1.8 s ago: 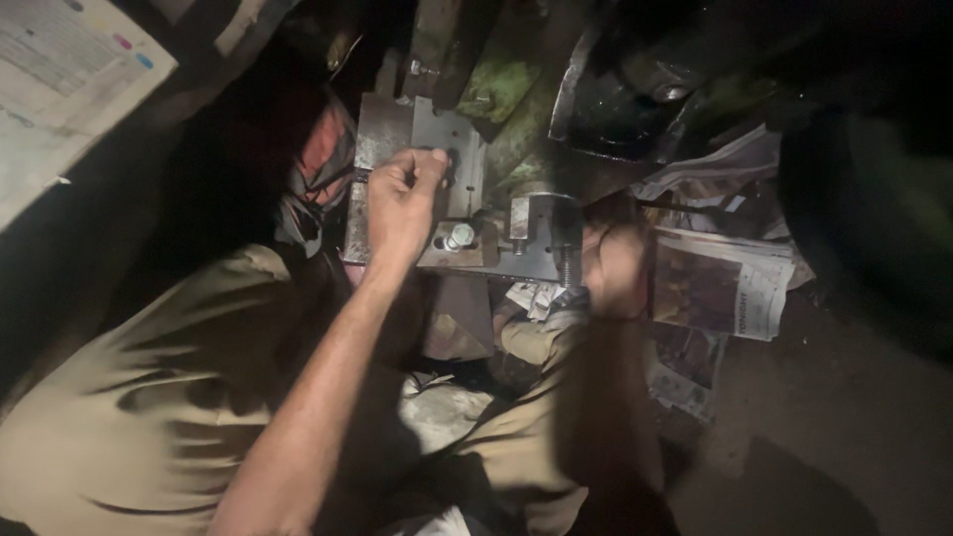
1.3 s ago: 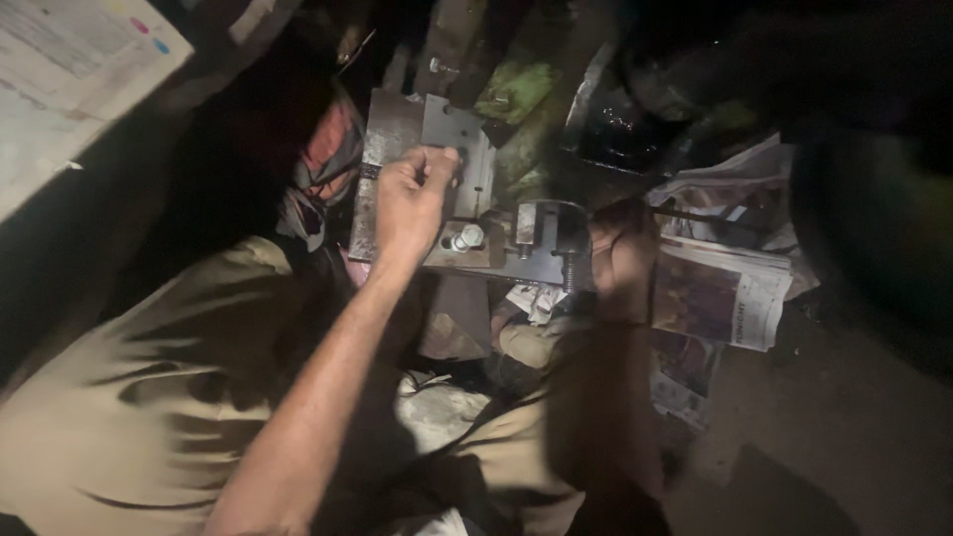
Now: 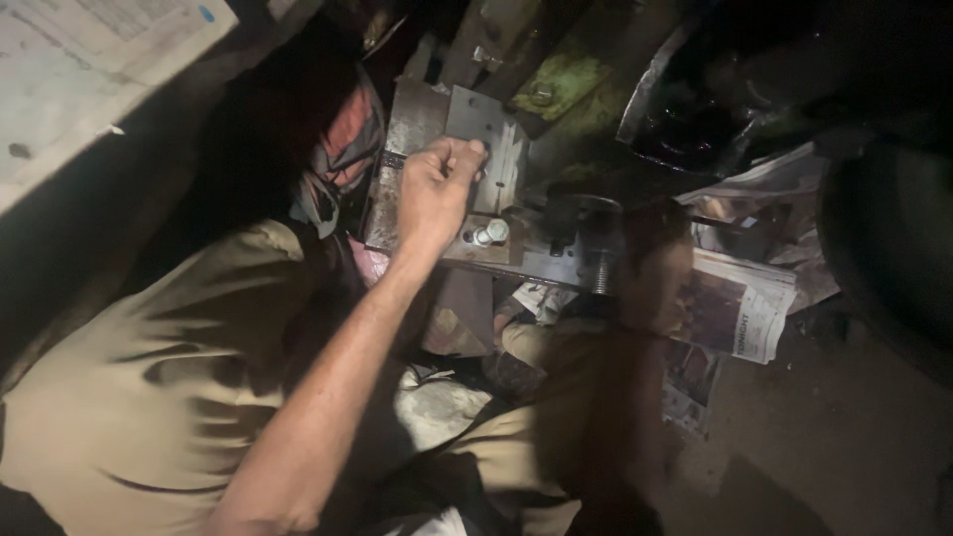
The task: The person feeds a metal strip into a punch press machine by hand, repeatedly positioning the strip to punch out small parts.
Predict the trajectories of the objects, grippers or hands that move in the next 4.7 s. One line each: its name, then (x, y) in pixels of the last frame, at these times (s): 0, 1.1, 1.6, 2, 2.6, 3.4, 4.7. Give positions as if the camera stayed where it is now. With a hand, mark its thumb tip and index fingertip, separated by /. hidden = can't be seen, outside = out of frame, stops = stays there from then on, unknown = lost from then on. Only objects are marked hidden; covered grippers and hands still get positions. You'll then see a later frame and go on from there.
left hand: (476, 142)/(477, 165) (477, 144)/(476, 167) (474, 143)/(474, 165) (475, 145)/(478, 161) (479, 145)/(480, 163) (503, 168)/(494, 181) (507, 159)/(496, 169)
right hand: (623, 224)/(636, 207) (637, 214)/(640, 203) (648, 215)/(659, 201) (681, 208)/(670, 209) (667, 217)/(670, 208) (627, 205)/(639, 209) (697, 215)/(666, 205)

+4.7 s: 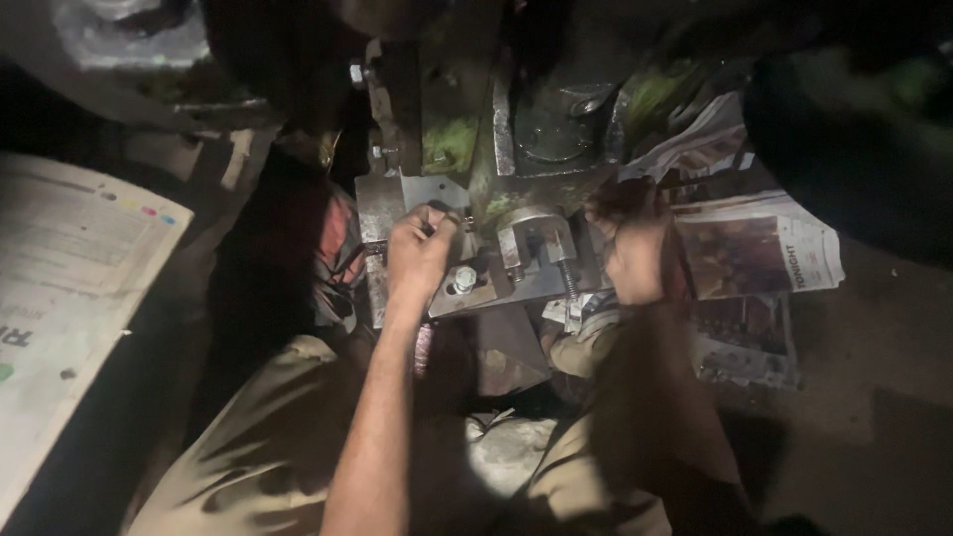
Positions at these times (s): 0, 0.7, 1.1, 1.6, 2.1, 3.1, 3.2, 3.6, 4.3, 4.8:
long brass strip: (663, 174) (666, 181) (666, 184) (671, 185) (665, 186) (467, 218) stops
left hand: (453, 217)/(450, 228) (451, 216)/(448, 229) (449, 219)/(449, 229) (448, 217)/(443, 230) (456, 214)/(460, 229) (445, 213)/(443, 229) (442, 209)/(441, 225) (449, 212)/(456, 232) (439, 213)/(444, 226) (430, 214)/(440, 229)
right hand: (647, 185)/(617, 189) (641, 203)/(634, 186) (649, 188)/(630, 186) (619, 211)/(605, 196) (640, 205)/(617, 197) (656, 177)/(626, 183) (651, 180)/(626, 188) (641, 178)/(617, 173) (596, 205)/(602, 193) (604, 212)/(609, 193)

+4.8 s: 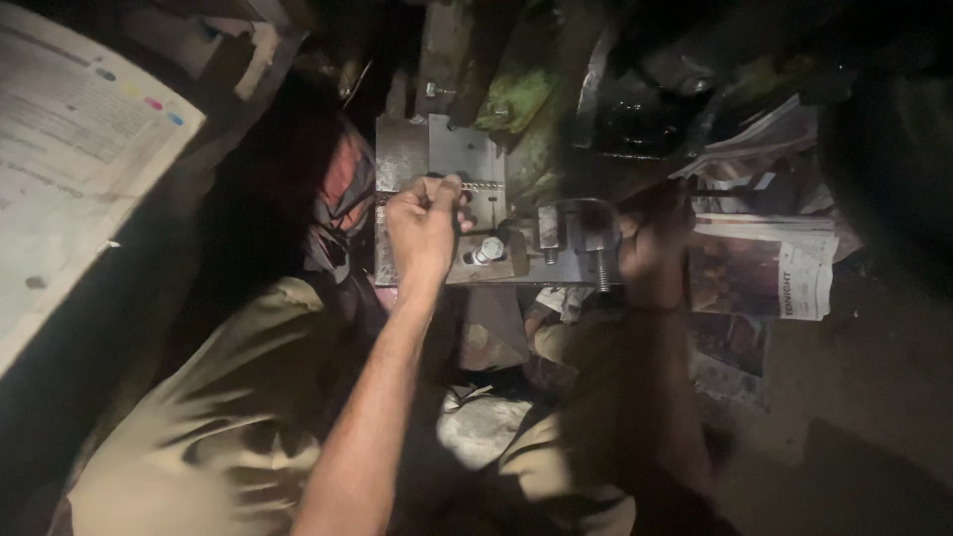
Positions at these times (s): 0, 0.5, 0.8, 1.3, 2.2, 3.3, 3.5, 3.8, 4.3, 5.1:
left hand: (454, 177)/(462, 196) (469, 178)/(476, 201) (469, 179)/(478, 196) (461, 180)/(468, 198) (471, 179)/(478, 207) (451, 178)/(470, 199) (469, 182)/(478, 211) (466, 179)/(477, 203) (460, 179)/(474, 201) (465, 180)/(474, 213)
right hand: (631, 210)/(641, 190) (629, 199)/(649, 180) (643, 182)/(653, 170) (640, 195)/(650, 174) (607, 214)/(644, 172) (676, 178)/(646, 171) (667, 186)/(642, 175) (610, 205)/(653, 171) (621, 208)/(631, 186) (630, 188)/(646, 175)

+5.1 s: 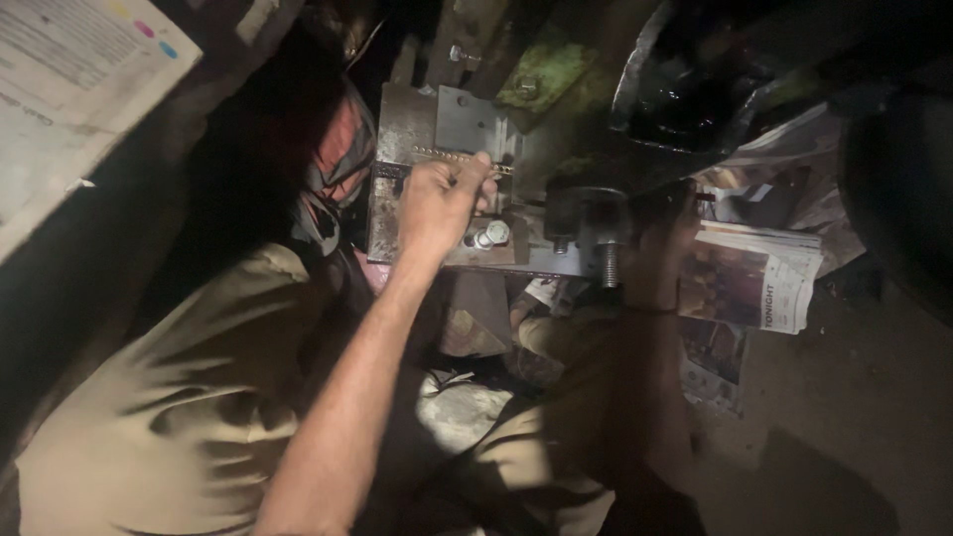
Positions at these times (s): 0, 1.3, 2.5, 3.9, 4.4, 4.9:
long brass strip: (497, 167) (499, 165) (495, 166) (462, 161) stops
right hand: (644, 186)/(661, 174) (627, 200)/(678, 179) (626, 198)/(644, 182) (662, 183)/(664, 168) (616, 199)/(656, 163) (676, 184)/(655, 170)

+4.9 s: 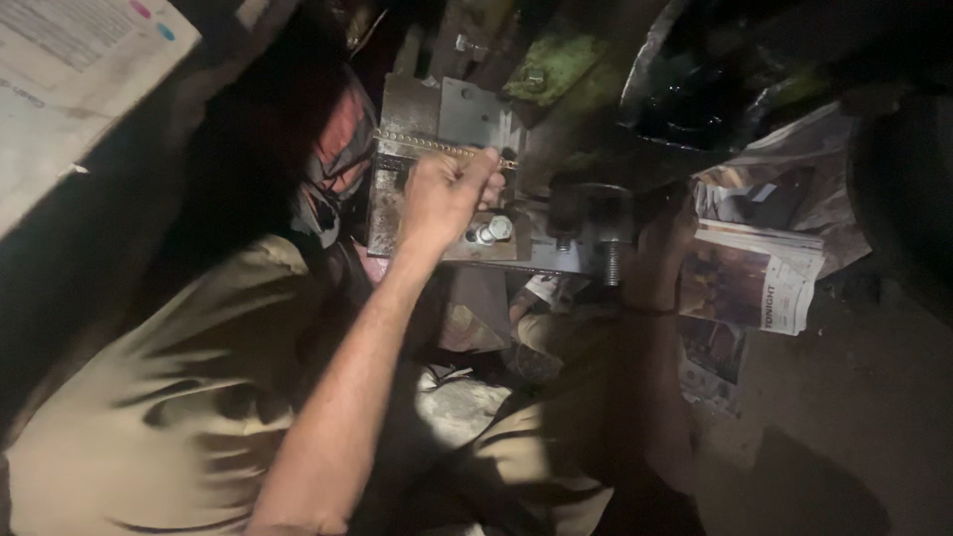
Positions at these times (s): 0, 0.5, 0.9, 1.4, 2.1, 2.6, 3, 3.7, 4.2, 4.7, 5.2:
long brass strip: (465, 153) (460, 150) (457, 151) (454, 149) (453, 148) (453, 146) (449, 146) (450, 147) (445, 143) stops
right hand: (683, 181)/(663, 167) (672, 186)/(657, 169) (670, 185)/(655, 171) (668, 186)/(658, 172) (660, 190)/(656, 180) (670, 193)/(645, 176) (666, 184)/(652, 173) (673, 182)/(665, 175) (645, 191)/(665, 175) (645, 189)/(666, 173) (642, 184)/(667, 170)

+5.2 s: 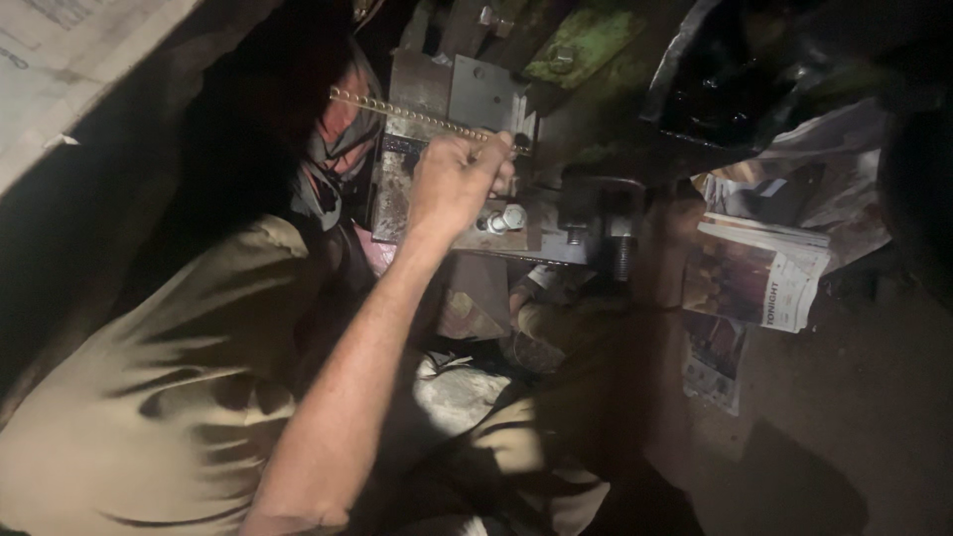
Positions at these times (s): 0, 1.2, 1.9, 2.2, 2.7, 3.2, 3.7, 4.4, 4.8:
long brass strip: (444, 124) (432, 124) (431, 122) (426, 122) (424, 122) (422, 119) (418, 118) (411, 110) (407, 100)
right hand: (647, 175)/(673, 162) (643, 176)/(658, 162) (642, 178)/(654, 167) (640, 185)/(650, 174) (638, 187)/(646, 179) (640, 185)/(646, 178) (638, 183)/(629, 187) (634, 196)/(632, 198) (622, 165)/(624, 171)

